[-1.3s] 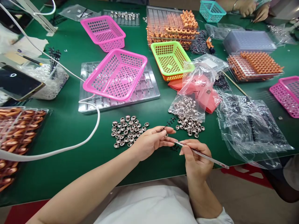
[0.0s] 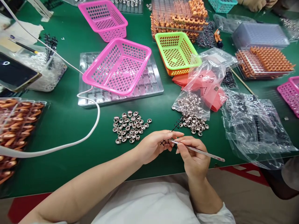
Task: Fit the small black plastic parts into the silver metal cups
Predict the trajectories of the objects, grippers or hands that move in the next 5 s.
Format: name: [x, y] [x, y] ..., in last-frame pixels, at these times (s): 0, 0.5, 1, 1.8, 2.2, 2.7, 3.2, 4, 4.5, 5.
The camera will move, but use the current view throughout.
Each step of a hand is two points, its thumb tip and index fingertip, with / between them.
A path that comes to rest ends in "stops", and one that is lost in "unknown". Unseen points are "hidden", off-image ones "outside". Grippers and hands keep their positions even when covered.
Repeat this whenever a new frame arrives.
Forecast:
metal tweezers: [197, 151] [197, 150] [199, 150] [195, 148] [196, 146] [197, 147] [198, 157] [199, 155] [198, 149] [198, 148]
black plastic sprue of small parts: [172, 131] [172, 132] [173, 128] [173, 134] [175, 136] [176, 136] [174, 130] [175, 134] [177, 139] [177, 139]
left hand: [175, 133]/[183, 136] [177, 133]/[183, 136] [178, 133]/[176, 138] [177, 138]/[174, 142] [179, 139]/[176, 144] [180, 139]/[176, 141] [175, 134]/[174, 137] [179, 137]/[176, 140] [180, 142]/[177, 144] [180, 140]/[178, 141]
right hand: [179, 145]/[182, 144] [180, 145]/[183, 145] [183, 144]/[185, 145] [180, 144]/[181, 145] [183, 145]/[184, 146] [183, 144]/[186, 146] [179, 150]/[183, 148] [182, 151]/[185, 149] [185, 148]/[188, 148] [186, 147]/[188, 147]

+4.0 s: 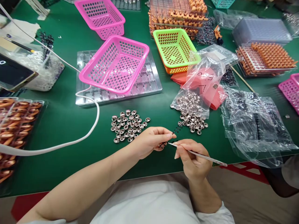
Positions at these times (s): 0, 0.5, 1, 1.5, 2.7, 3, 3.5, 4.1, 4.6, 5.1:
metal tweezers: [197, 154] [196, 148] [196, 147] [198, 145] [196, 151] [197, 148] [196, 148] [195, 150] [194, 151] [198, 153]
black plastic sprue of small parts: [173, 133] [175, 138] [175, 137] [173, 129] [167, 122] [167, 122] [169, 124] [170, 125] [170, 125] [173, 127]
left hand: [177, 136]/[175, 138] [177, 141]/[175, 143] [178, 139]/[176, 140] [175, 132]/[174, 134] [172, 127]/[169, 129] [171, 127]/[169, 130] [172, 128]/[170, 132] [173, 129]/[171, 132] [173, 130]/[171, 133] [173, 132]/[173, 130]
right hand: [180, 150]/[183, 148] [183, 147]/[186, 146] [184, 145]/[187, 146] [187, 141]/[189, 143] [178, 146]/[181, 142] [181, 144]/[183, 141] [180, 145]/[182, 143] [178, 145]/[180, 144] [177, 146]/[178, 145] [179, 145]/[180, 145]

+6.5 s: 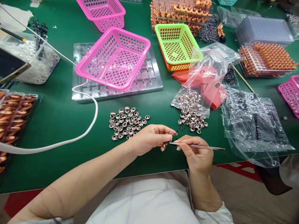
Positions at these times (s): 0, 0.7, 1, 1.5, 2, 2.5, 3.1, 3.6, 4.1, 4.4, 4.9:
metal tweezers: [197, 146] [198, 146] [199, 146] [223, 155] [192, 139] [192, 146] [188, 148] [195, 139] [192, 135] [196, 137] [185, 140]
black plastic sprue of small parts: [174, 134] [175, 131] [173, 127] [170, 122] [172, 125] [172, 129] [173, 129] [173, 123] [174, 124] [171, 123] [167, 120]
left hand: [177, 138]/[176, 136] [177, 136]/[175, 134] [175, 133]/[173, 130] [177, 132]/[169, 131] [178, 137]/[171, 136] [177, 141]/[173, 140] [180, 142]/[172, 139] [178, 141]/[173, 135] [176, 144]/[173, 140] [174, 141]/[171, 137] [172, 135]/[169, 133]
right hand: [181, 144]/[183, 144] [181, 142]/[184, 144] [183, 142]/[186, 142] [210, 143]/[198, 142] [175, 140]/[176, 144] [175, 145]/[174, 148] [175, 145]/[175, 148] [177, 138]/[177, 144] [177, 141]/[177, 143] [180, 145]/[180, 147] [181, 138]/[178, 140]

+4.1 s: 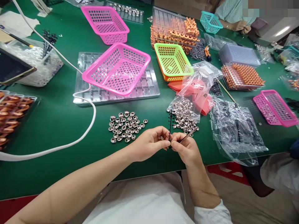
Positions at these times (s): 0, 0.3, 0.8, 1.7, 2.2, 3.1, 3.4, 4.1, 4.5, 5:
metal tweezers: [185, 137] [189, 138] [179, 142] [182, 141] [183, 138] [179, 138] [180, 139] [169, 168] [178, 140] [176, 137]
black plastic sprue of small parts: [170, 127] [168, 126] [164, 123] [165, 125] [167, 127] [168, 128] [168, 129] [168, 134] [163, 124] [163, 122]
left hand: [172, 144]/[169, 141] [170, 142]/[167, 138] [168, 137]/[165, 135] [170, 138]/[165, 136] [172, 141]/[168, 139] [174, 143]/[168, 140] [175, 145]/[168, 141] [172, 146]/[168, 143] [167, 135]/[164, 133] [166, 134]/[164, 132]
right hand: [173, 142]/[172, 144] [176, 145]/[176, 147] [176, 140]/[173, 143] [177, 140]/[175, 140] [172, 142]/[173, 145] [171, 144]/[171, 146] [172, 145]/[172, 148] [173, 152]/[167, 153] [179, 141]/[178, 145] [176, 139]/[175, 143]

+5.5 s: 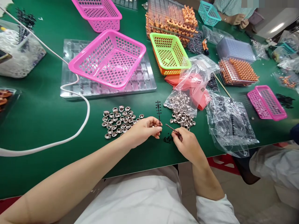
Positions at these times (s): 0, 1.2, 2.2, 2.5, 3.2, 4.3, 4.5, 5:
metal tweezers: [175, 131] [175, 139] [186, 130] [187, 131] [185, 129] [176, 132] [177, 132] [180, 132]
black plastic sprue of small parts: [159, 116] [160, 123] [168, 141] [170, 139] [167, 143] [164, 130] [162, 127] [161, 127]
left hand: [165, 130]/[160, 127] [164, 122]/[161, 122] [170, 151]/[167, 149] [173, 145]/[168, 143] [174, 142]/[165, 145] [168, 132]/[163, 134] [166, 127]/[162, 130] [165, 127]/[163, 129]
right hand: [174, 134]/[174, 137] [167, 138]/[168, 143] [175, 134]/[175, 137] stops

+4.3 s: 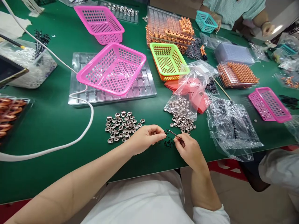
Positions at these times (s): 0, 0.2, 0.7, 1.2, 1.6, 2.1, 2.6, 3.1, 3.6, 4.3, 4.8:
metal tweezers: [177, 136] [178, 136] [180, 136] [185, 138] [191, 141] [187, 142] [183, 139] [191, 138] [179, 138] [183, 139] [182, 135]
black plastic sprue of small parts: [164, 134] [162, 131] [161, 131] [165, 134] [169, 143] [166, 149] [166, 152] [165, 141] [166, 138] [168, 140] [168, 146]
left hand: [168, 135]/[163, 138] [166, 131]/[163, 134] [165, 132]/[163, 133] [164, 146]/[174, 146] [168, 145]/[170, 146] [172, 147]/[167, 148] [173, 146]/[165, 150] [170, 138]/[163, 142] [170, 137]/[164, 141] [171, 139]/[166, 141] [172, 142]/[167, 145]
right hand: [176, 139]/[175, 143] [175, 139]/[176, 142] [177, 139]/[177, 142] [179, 140]/[174, 144] [177, 145]/[178, 144] [173, 146]/[175, 147] [174, 146]/[173, 145] [179, 143]/[179, 146] [179, 140]/[177, 143] [173, 141]/[173, 143] [172, 142]/[172, 144]

